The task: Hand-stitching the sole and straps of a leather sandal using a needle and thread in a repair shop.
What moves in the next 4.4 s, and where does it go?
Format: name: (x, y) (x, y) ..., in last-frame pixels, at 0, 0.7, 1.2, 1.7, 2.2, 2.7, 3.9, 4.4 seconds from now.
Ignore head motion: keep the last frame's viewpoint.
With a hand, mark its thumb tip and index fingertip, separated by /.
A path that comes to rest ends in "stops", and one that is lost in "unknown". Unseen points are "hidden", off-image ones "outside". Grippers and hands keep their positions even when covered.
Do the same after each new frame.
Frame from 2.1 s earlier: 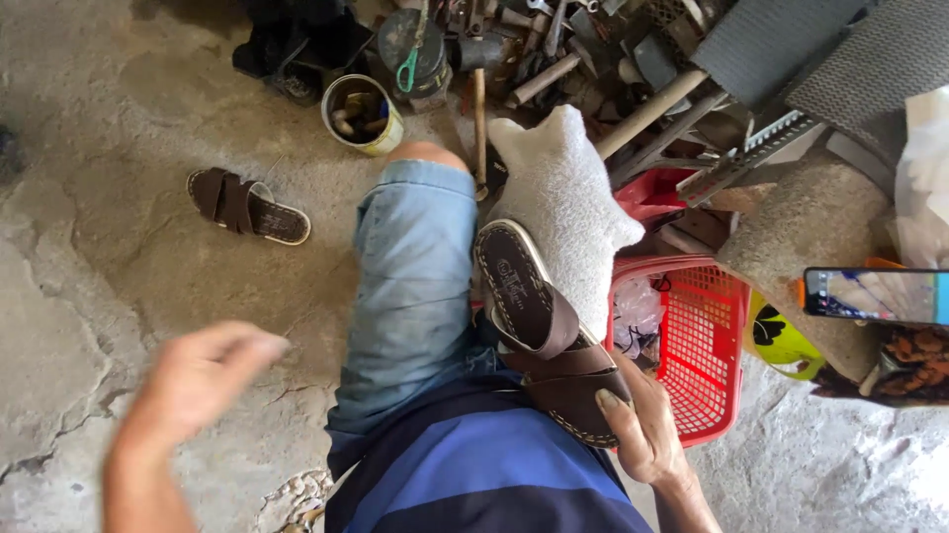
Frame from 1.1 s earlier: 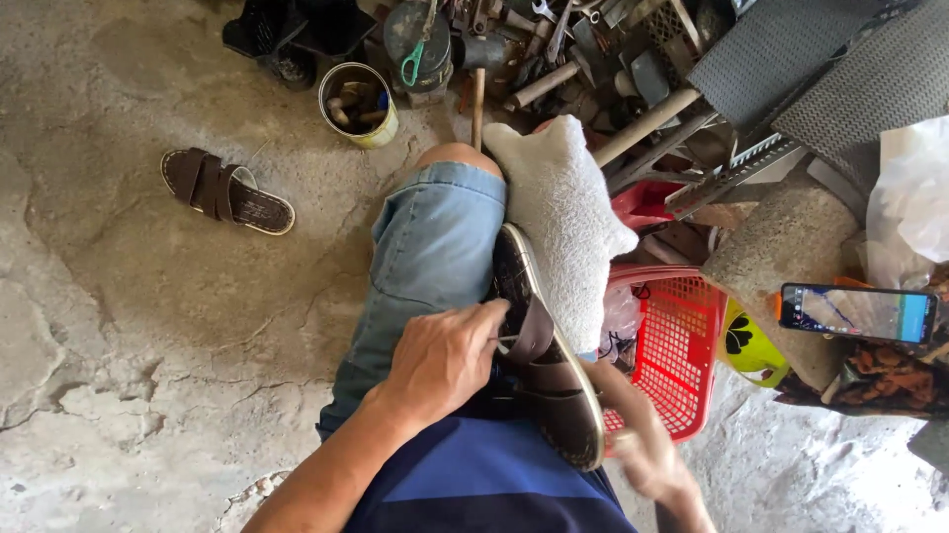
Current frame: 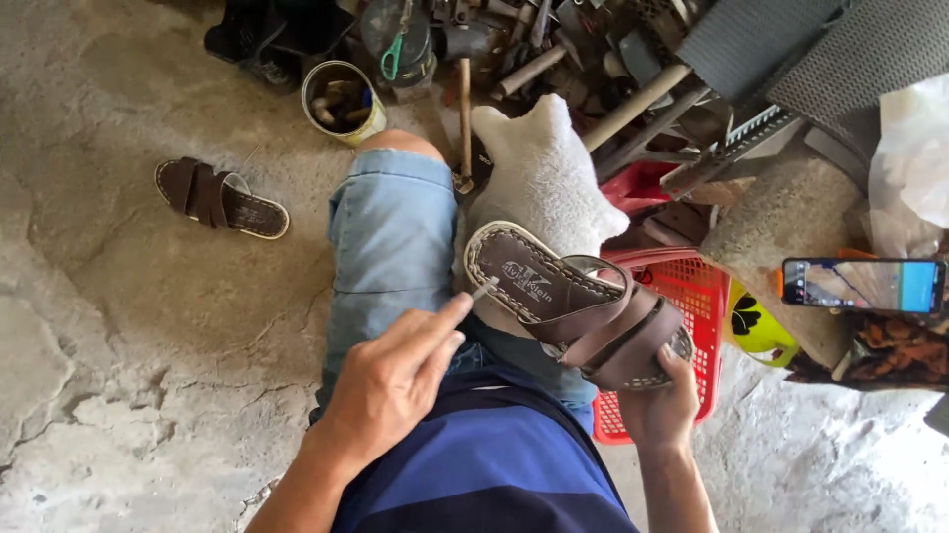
brown leather sandal: (578, 308) (579, 314) (579, 316) (587, 323) (535, 336) (536, 318) (551, 307) (540, 314)
stitching awl: (480, 292) (550, 300) (556, 300) (552, 300) hidden hidden hidden (461, 286)
left hand: (455, 341)/(464, 298) (526, 340)/(545, 303) (532, 342)/(552, 303) (526, 339)/(545, 303) (456, 324)/(491, 297) (460, 303)/(455, 311) (485, 290)/(494, 306) (486, 285)/(500, 302)
right hand: (664, 350)/(637, 312) (660, 364)/(638, 331) (658, 365)/(639, 336) (629, 388)/(624, 337) (535, 395)/(554, 321) (545, 392)/(566, 300) (565, 385)/(572, 290) (552, 388)/(567, 298)

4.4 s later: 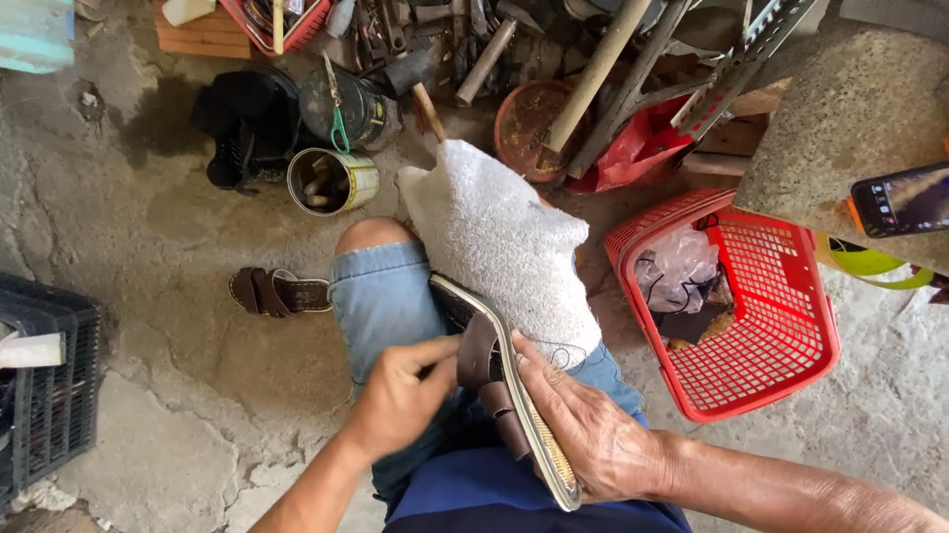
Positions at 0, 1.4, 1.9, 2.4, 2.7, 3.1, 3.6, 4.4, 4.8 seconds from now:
brown leather sandal: (501, 388) (484, 422) (487, 408) (489, 404) (487, 405) (485, 403) (487, 406) (477, 429) (481, 428)
stitching awl: (429, 370) hidden hidden hidden hidden (377, 389) (392, 388) (401, 393) (386, 372)
thin dark thread: (560, 354) (481, 443) hidden hidden hidden hidden hidden hidden hidden
left hand: (455, 358)/(474, 371) (429, 389)/(444, 396) (439, 377)/(452, 378) (428, 368)/(434, 376) (438, 369)/(441, 377) (411, 400)/(367, 409) (418, 386)/(386, 406) (419, 385)/(401, 410) (414, 359)/(415, 352)
right hand: (531, 463)/(524, 363) (520, 443)/(512, 446) (496, 389)/(468, 348) (507, 358)/(458, 349) (510, 370)/(449, 346) (504, 366)/(444, 354) (538, 394)/(523, 405) (409, 372)/(415, 365) (418, 366)/(423, 362)

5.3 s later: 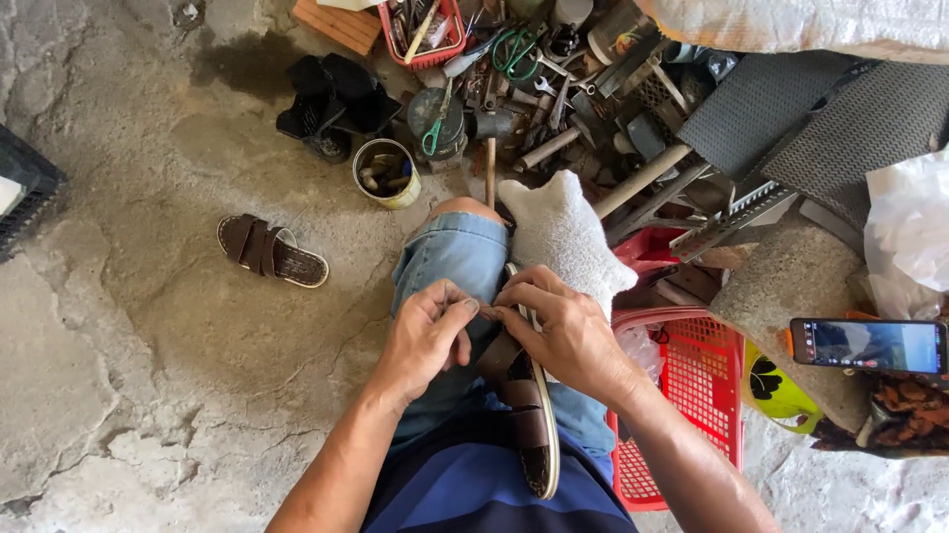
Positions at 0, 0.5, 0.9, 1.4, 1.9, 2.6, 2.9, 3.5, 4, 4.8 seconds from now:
brown leather sandal: (525, 385) (519, 381) (526, 382) (543, 380) (551, 371) (555, 375) (548, 375) (549, 381) stops
stitching awl: (472, 309) (438, 319) (467, 335) (502, 354) (522, 349) (515, 348) (343, 383) (150, 392) (487, 372) (496, 383)
thin dark thread: hidden hidden (550, 347) hidden hidden (533, 342) (499, 342) hidden hidden hidden
left hand: (473, 306)/(475, 319) (469, 325)/(466, 311) (457, 334)/(472, 327) (491, 355)/(511, 322) (513, 339)/(531, 316) (521, 349)/(519, 350) (378, 393)/(369, 410) (153, 404)/(122, 408) (487, 360)/(491, 343) (488, 377)/(497, 385)
right hand: (500, 312)/(500, 306) (533, 331)/(540, 325) (592, 382)/(591, 407) (574, 465)/(568, 373) (612, 429)/(589, 409) (612, 430)/(583, 398) (595, 431)/(583, 407) (672, 375)/(681, 356) (552, 388)/(559, 344) (673, 462)/(654, 471)

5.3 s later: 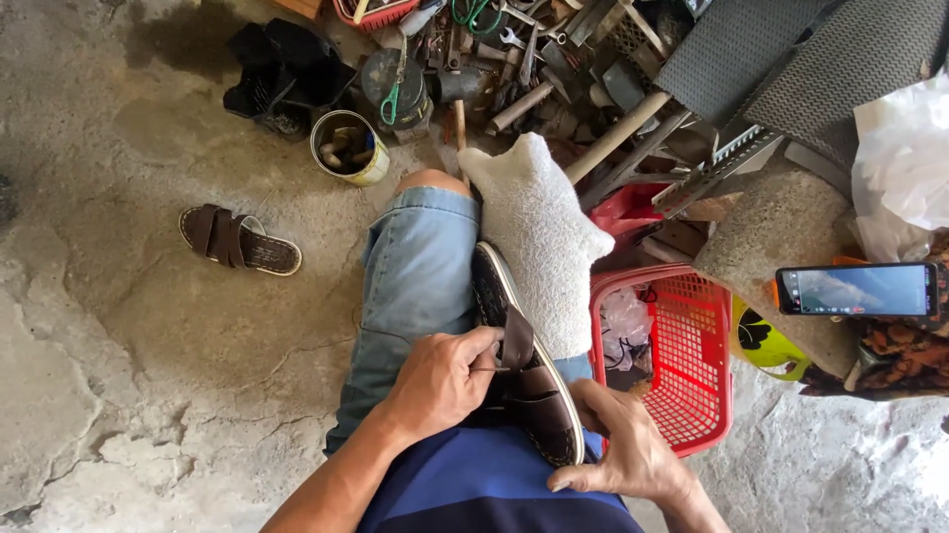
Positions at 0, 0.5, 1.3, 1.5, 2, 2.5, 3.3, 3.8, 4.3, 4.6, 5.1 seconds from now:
brown leather sandal: (529, 355) (550, 339) (553, 331) (552, 331) (548, 333) (550, 349) (506, 349) stops
stitching awl: (489, 369) (453, 338) (551, 326) (555, 325) (558, 320) (534, 323) hidden hidden (451, 342) stops
left hand: (482, 354)/(504, 343) (458, 352)/(468, 306) (521, 362)/(545, 331) (526, 360)/(548, 328) (532, 358)/(554, 322) (503, 361)/(532, 326) (469, 325)/(464, 335) (475, 335)/(476, 339) (475, 338)/(485, 333) stops
right hand: (552, 487)/(568, 415) (592, 411)/(591, 355) (648, 361)/(620, 333) (648, 346)/(616, 321) (648, 347)/(619, 324) (589, 405)/(598, 361) (531, 396)/(551, 325) (521, 429)/(542, 344) (877, 296)/(945, 279) (847, 295)/outside (852, 290)/outside

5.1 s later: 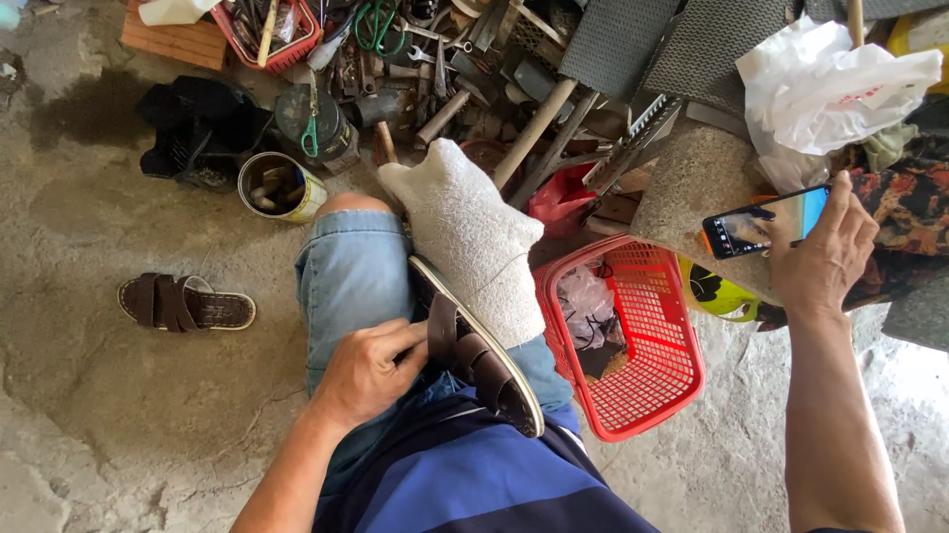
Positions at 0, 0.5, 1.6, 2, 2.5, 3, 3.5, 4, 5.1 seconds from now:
brown leather sandal: (473, 348) (471, 348) (446, 370) (448, 361) (458, 360) (455, 360) (447, 363) (445, 363) (475, 352)
stitching awl: (403, 354) (402, 353) (393, 360) hidden hidden hidden (315, 378) (321, 378) (387, 337)
thin dark thread: (501, 274) (501, 274) (501, 274) (480, 337) (507, 314) (473, 325) (530, 304) hidden hidden
left hand: (428, 342)/(437, 335) (425, 343)/(435, 336) (399, 342)/(401, 360) (398, 336)/(398, 358) (414, 348)/(413, 353) (400, 358)/(415, 349) (366, 380)/(300, 401) (346, 358)/(319, 388) (391, 339)/(367, 365)
right hand: (768, 223)/(847, 174) (825, 219)/(860, 171) (478, 350)/(464, 308) (506, 359)/(492, 363) (484, 352)/(471, 336) (476, 333)/(467, 311) (472, 331)/(463, 314) (435, 322)/(431, 298) (427, 306)/(425, 306)

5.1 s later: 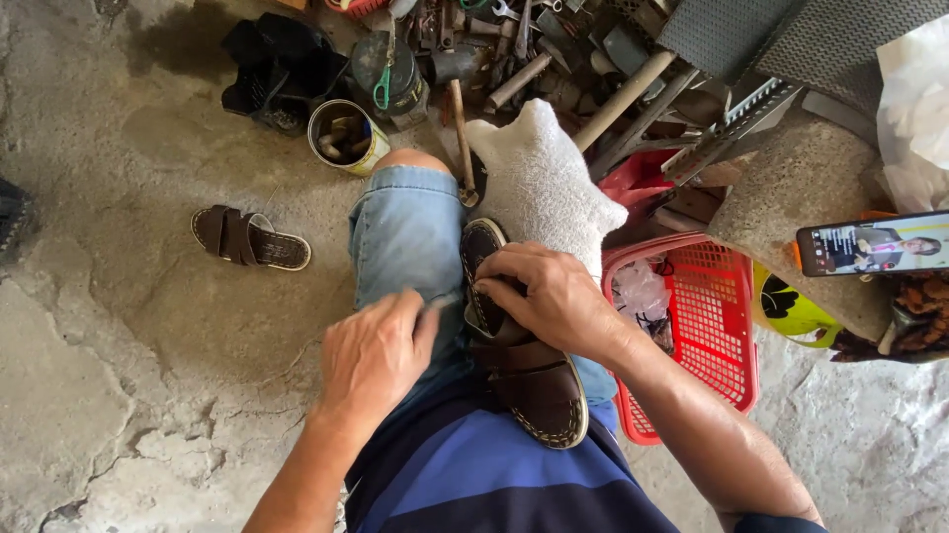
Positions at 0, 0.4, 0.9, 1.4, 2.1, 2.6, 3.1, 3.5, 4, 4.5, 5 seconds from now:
stitching awl: (434, 306) (446, 300) (470, 297) (487, 311) (441, 341) (103, 366) (377, 336) (463, 349) (461, 352) (485, 354) (502, 361)
thin dark thread: hidden hidden hidden hidden (494, 319) (527, 313) (553, 308) (570, 305) hidden hidden hidden
left hand: (438, 310)/(412, 331) (476, 291)/(465, 259) (464, 284)/(472, 276) (474, 308)/(487, 294) (474, 347)/(470, 350) (156, 342)/(137, 382) (397, 312)/(382, 277) (465, 332)/(478, 313) (463, 344)/(495, 319) (482, 343)/(507, 330) (494, 345)/(519, 326)
right hand: (480, 282)/(478, 281) (485, 281)/(480, 281) (515, 292)/(511, 273) (527, 303)/(534, 258) (548, 340)/(540, 335) (548, 336)/(551, 340) (573, 327)/(554, 317) (681, 313)/(670, 290) (550, 325)/(550, 320) (582, 445)/(566, 335) (576, 453)/(593, 406)

